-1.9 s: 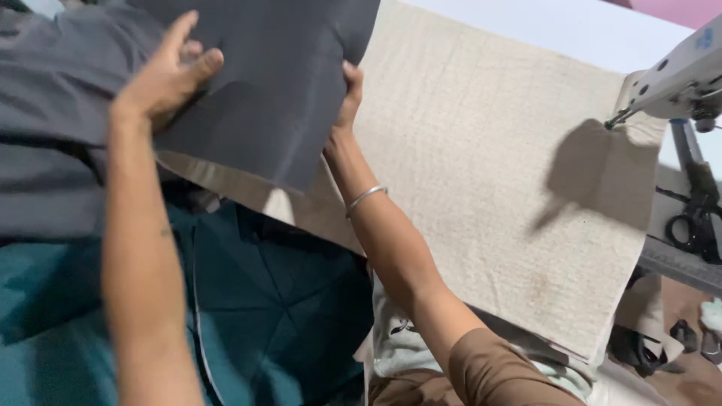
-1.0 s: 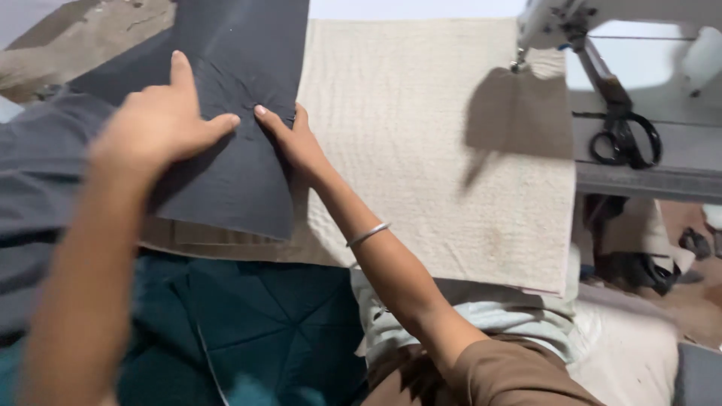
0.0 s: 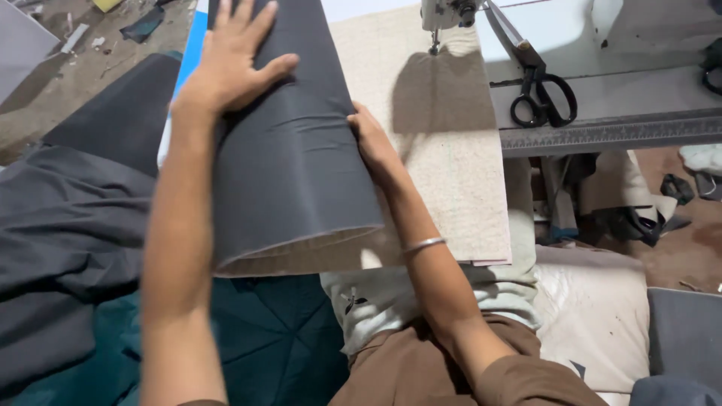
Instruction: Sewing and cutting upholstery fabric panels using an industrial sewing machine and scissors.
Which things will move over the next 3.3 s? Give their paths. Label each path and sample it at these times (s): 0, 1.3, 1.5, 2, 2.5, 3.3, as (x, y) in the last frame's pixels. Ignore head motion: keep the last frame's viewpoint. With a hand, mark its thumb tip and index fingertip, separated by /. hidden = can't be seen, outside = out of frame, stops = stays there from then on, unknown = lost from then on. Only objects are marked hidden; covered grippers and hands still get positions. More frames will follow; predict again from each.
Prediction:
grey upholstery panel with beige backing: (327, 135) (332, 154) (333, 148) (343, 158) (343, 154) (335, 139)
large black-handled tailor scissors: (532, 64) (532, 64) (532, 64) (532, 64) (517, 52) (551, 56)
left hand: (294, 69)/(271, 6) (393, 96)/(389, 61) (394, 96)/(388, 58) (401, 98)/(385, 59) (407, 108)/(403, 63) (407, 98)/(401, 55)
right hand: (351, 117)/(337, 102) (449, 71)/(441, 59) (440, 78)/(443, 47) (443, 67)/(442, 44) (515, 83)/(517, 56) (451, 72)/(451, 45)

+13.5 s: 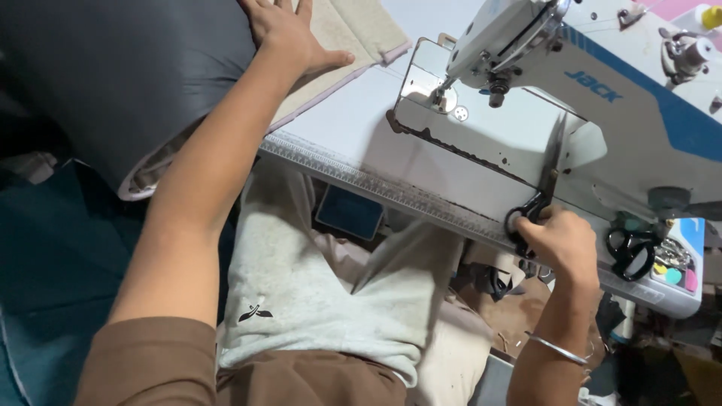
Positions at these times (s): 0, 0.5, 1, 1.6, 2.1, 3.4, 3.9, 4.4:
grey upholstery panel with beige backing: (192, 73) (182, 58) (188, 53) (192, 48) (195, 41) (208, 55) (212, 72) (206, 67)
large black-handled tailor scissors: (546, 189) (396, 218) (357, 138) (345, 145) (366, 229) (561, 182) stops
left hand: (346, 58)/outside (336, 41)/outside (342, 43)/outside (338, 36)/outside (338, 32)/outside (338, 43)/outside (342, 47)/outside (341, 60)/(295, 6)
right hand: (521, 222)/(541, 217) (444, 258)/(386, 258) (364, 146)/(341, 164) (374, 153)/(326, 172) (397, 263)/(350, 259) unknown

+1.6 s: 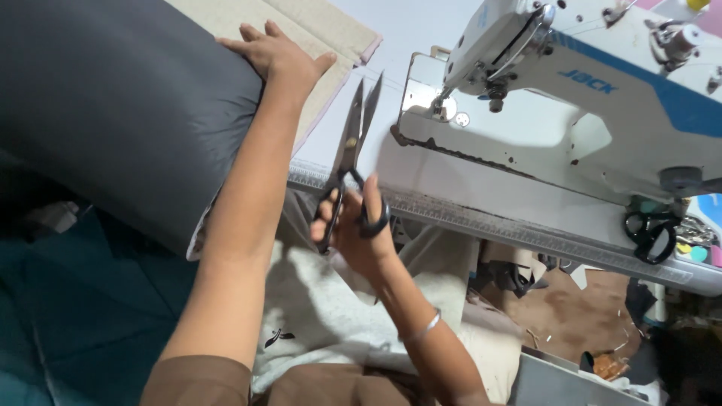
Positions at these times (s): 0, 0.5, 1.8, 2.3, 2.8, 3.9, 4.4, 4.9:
grey upholstery panel with beige backing: (192, 90) (194, 83) (208, 97) (213, 112) (207, 109) (224, 47) (238, 41) (246, 37)
large black-handled tailor scissors: (349, 164) (378, 243) (569, 174) stops
left hand: (331, 59)/(270, 24) (330, 56)/(275, 20) (332, 68)/(272, 27) (336, 71)/(278, 30) (336, 84)/(286, 37) (348, 119)/(309, 58) (354, 119)/(315, 61) (352, 116)/(315, 59)
right hand: (379, 176)/(334, 199) (413, 281)/(367, 280) unknown

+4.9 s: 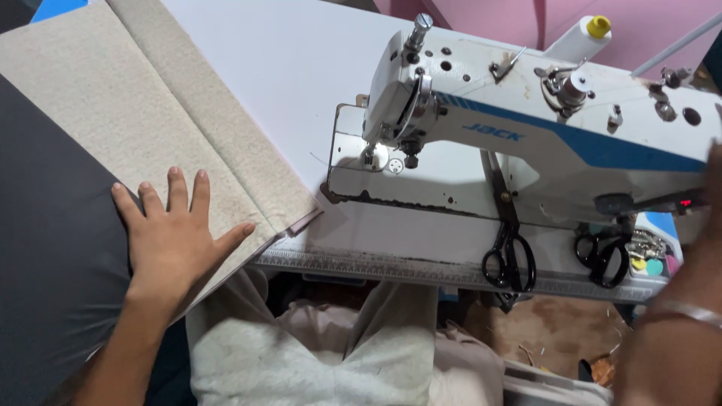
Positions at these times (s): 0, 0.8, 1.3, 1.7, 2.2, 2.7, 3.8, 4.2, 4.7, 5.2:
grey upholstery panel with beige backing: (102, 180) (61, 213) (55, 222) (54, 218) (41, 218) (37, 216) (68, 216) stops

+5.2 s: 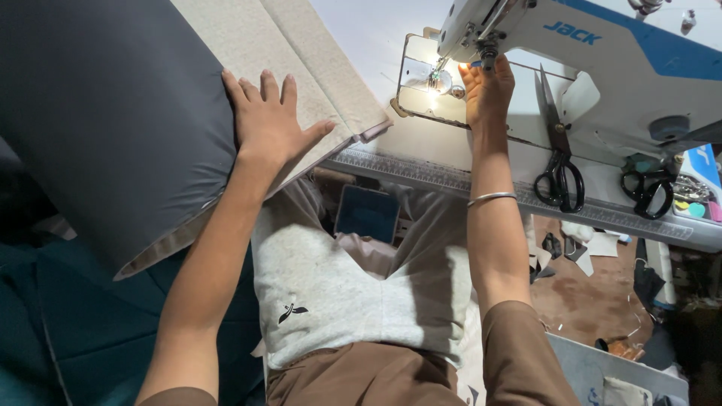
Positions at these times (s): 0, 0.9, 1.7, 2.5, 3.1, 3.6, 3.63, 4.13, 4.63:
grey upholstery panel with beige backing: (192, 90) (199, 88) (220, 97) (284, 151) (362, 230) (311, 202) (311, 197) (327, 177) (355, 216)
left hand: (329, 124)/(286, 75) (326, 138)/(289, 80) (320, 155)/(304, 105) (361, 103)/(341, 63) (422, 187)/(418, 127) (374, 178)/(367, 119) (373, 177)/(366, 118) (382, 179)/(376, 120) (427, 194)/(427, 139)
right hand: (482, 52)/(484, 52) (369, 148)/(377, 117) (313, 51)/(315, 20) (418, 215)/(432, 199) (469, 323)/(467, 298) (471, 104)/(465, 101) (455, 81)/(447, 79) (424, 95)/(429, 73) (486, 142)/(494, 111)

